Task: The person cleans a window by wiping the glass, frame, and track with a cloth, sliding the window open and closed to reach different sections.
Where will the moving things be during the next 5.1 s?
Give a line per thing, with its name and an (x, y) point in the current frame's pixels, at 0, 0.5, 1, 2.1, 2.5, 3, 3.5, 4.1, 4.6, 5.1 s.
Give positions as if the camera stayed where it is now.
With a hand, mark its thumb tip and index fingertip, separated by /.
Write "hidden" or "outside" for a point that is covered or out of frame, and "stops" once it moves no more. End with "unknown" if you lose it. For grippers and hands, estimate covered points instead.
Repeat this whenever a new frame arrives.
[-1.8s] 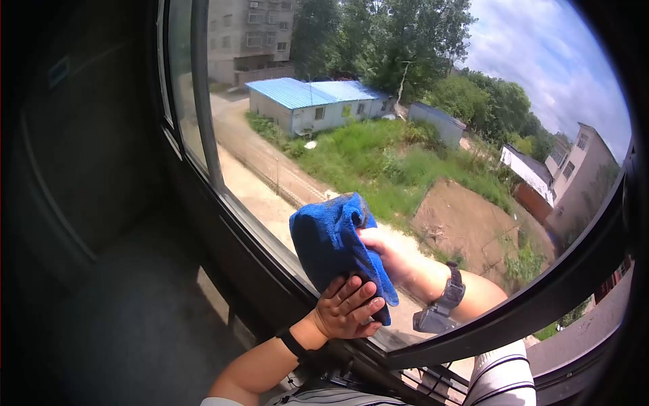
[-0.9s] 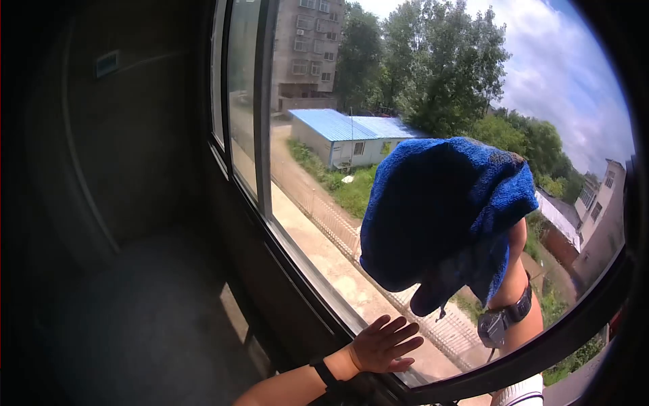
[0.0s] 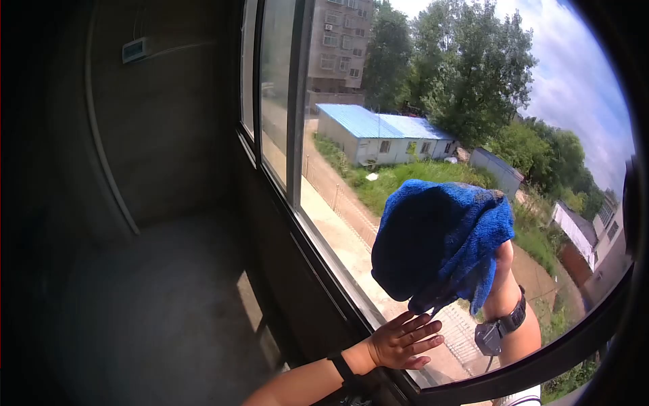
blue cleaning cloth: (442, 242) (464, 333) (495, 332) (540, 354) outside outside outside outside outside outside
left hand: (429, 358)/(443, 339) (426, 356)/(438, 336) (426, 354)/(439, 332) (416, 393)/(432, 376) (500, 383)/(536, 365) (409, 399)/(433, 391) (399, 405)/(405, 402) outside/(431, 403) (428, 374)/(426, 372) (396, 402)/(396, 400)
right hand: (494, 231)/(458, 220) (505, 295)/(477, 267) (504, 347)/(486, 331) (554, 361)/(557, 342) outside outside outside outside outside outside

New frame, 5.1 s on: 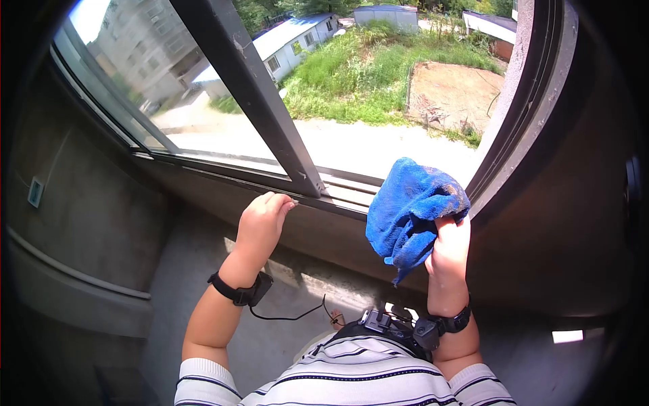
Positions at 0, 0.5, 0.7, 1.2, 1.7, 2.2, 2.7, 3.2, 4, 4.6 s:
blue cleaning cloth: (414, 213) (391, 208) (382, 211) (380, 208) (358, 210) (368, 197) outside (278, 108) (168, 28) (204, 146)
left hand: (289, 205)/(287, 203) (255, 227)/(249, 234) (322, 180)/(280, 161) (248, 192)/(242, 185) (289, 145)/(286, 152) (249, 200)/(249, 190) (256, 241)/(257, 234) (257, 258)/(260, 254) (241, 249)/(245, 244) (231, 255)/(235, 250)
right hand: (433, 203)/(431, 182) (419, 192)/(413, 170) (414, 190)/(402, 170) (415, 188)/(404, 171) (388, 196)/(383, 169) (401, 192)/(401, 168) outside (285, 145)/(252, 111) (181, 46)/(149, 45) (210, 164)/(198, 155)

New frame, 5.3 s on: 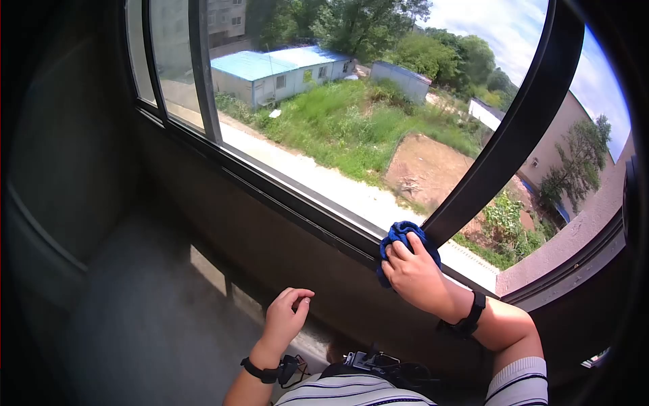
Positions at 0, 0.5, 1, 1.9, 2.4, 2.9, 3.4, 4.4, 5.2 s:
blue cleaning cloth: (406, 250) (347, 244) (524, 190) (341, 136) (303, 151) (405, 0) (392, 88) (554, 117) (452, 218)
left hand: (307, 299)/(311, 294) (303, 303)/(306, 298) (431, 250)/(397, 183) (418, 236)/(380, 177) (419, 234)/(382, 177) (418, 236)/(380, 177) (415, 239)/(378, 176) (403, 257)/(381, 211) (388, 261)/(379, 213)
right hand: (395, 275)/(393, 263) (350, 262)/(335, 247) (532, 203)/(525, 184) (346, 102)/(310, 99) (307, 122)/(284, 139) (445, 29)/(400, 13) (421, 89)/(406, 64) (573, 129)/(559, 110) (426, 227)/(439, 209)

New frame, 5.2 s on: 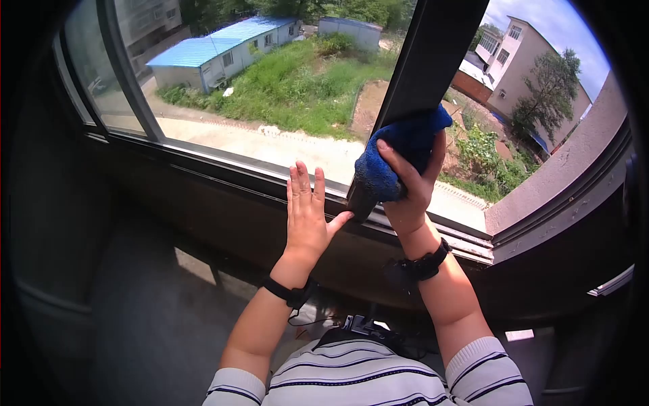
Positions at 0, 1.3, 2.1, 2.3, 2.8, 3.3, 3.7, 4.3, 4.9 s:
blue cleaning cloth: (399, 154) (356, 212) hidden hidden outside hidden (414, 91) (501, 216) (535, 318)
left hand: (346, 214)/(317, 165) (334, 208)/(318, 171) (327, 216)/(314, 174) (327, 217)/(314, 175) unknown
right hand: (372, 170)/(377, 147) (354, 222)/(386, 187) unknown

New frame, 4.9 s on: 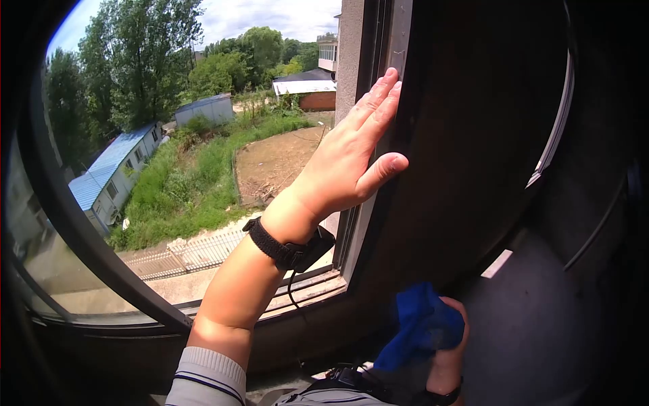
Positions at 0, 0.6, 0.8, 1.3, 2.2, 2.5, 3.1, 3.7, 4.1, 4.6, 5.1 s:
blue cleaning cloth: (421, 325) (311, 261) (279, 58) (367, 48) (310, 195) (359, 127) (325, 277) (334, 235) (330, 270) (332, 240) (333, 257)
left hand: (410, 166)/(398, 86) (322, 278)/(329, 261) (306, 68)/(293, 57) outside (310, 210)/(318, 184) (346, 153)/(369, 126) (315, 293)/(336, 284) (338, 243)/(343, 226) (328, 276)/(335, 260) (333, 247)/(339, 228) (332, 260)/(339, 250)
right hand: (424, 326)/(438, 301) (292, 346)/(323, 290) (355, 367)/(393, 323) (423, 371)/(440, 342) (378, 184)/(410, 144) (382, 184)/(412, 142) (379, 184)/(411, 147) (384, 182)/(418, 146) stops

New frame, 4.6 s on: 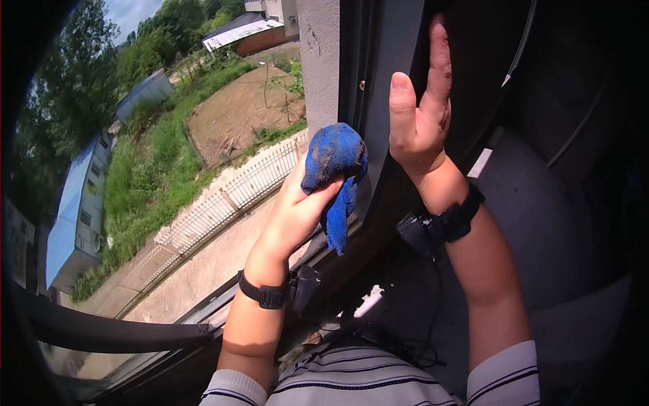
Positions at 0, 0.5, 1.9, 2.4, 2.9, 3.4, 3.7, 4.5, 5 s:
blue cleaning cloth: (336, 171) (338, 191) (396, 266) (424, 100) (394, 179) (365, 233) (366, 264) (398, 329) (416, 322)
left hand: (341, 180)/(340, 153) (339, 196)/(341, 180) (396, 293)/(392, 250) (294, 316)/(297, 309) (285, 315)/(288, 309) (297, 341)/(300, 336) (305, 352)/(308, 345) (298, 270)/(303, 258) (334, 209)/(334, 209)
right hand: (400, 81)/(438, 29) (400, 79)/(438, 27) (402, 275)/(398, 231) (419, 88)/(460, 37) (373, 188)/(384, 162) (357, 243)/(355, 229) (366, 273)/(358, 257) (400, 320)/(409, 303) (417, 315)/(428, 297)

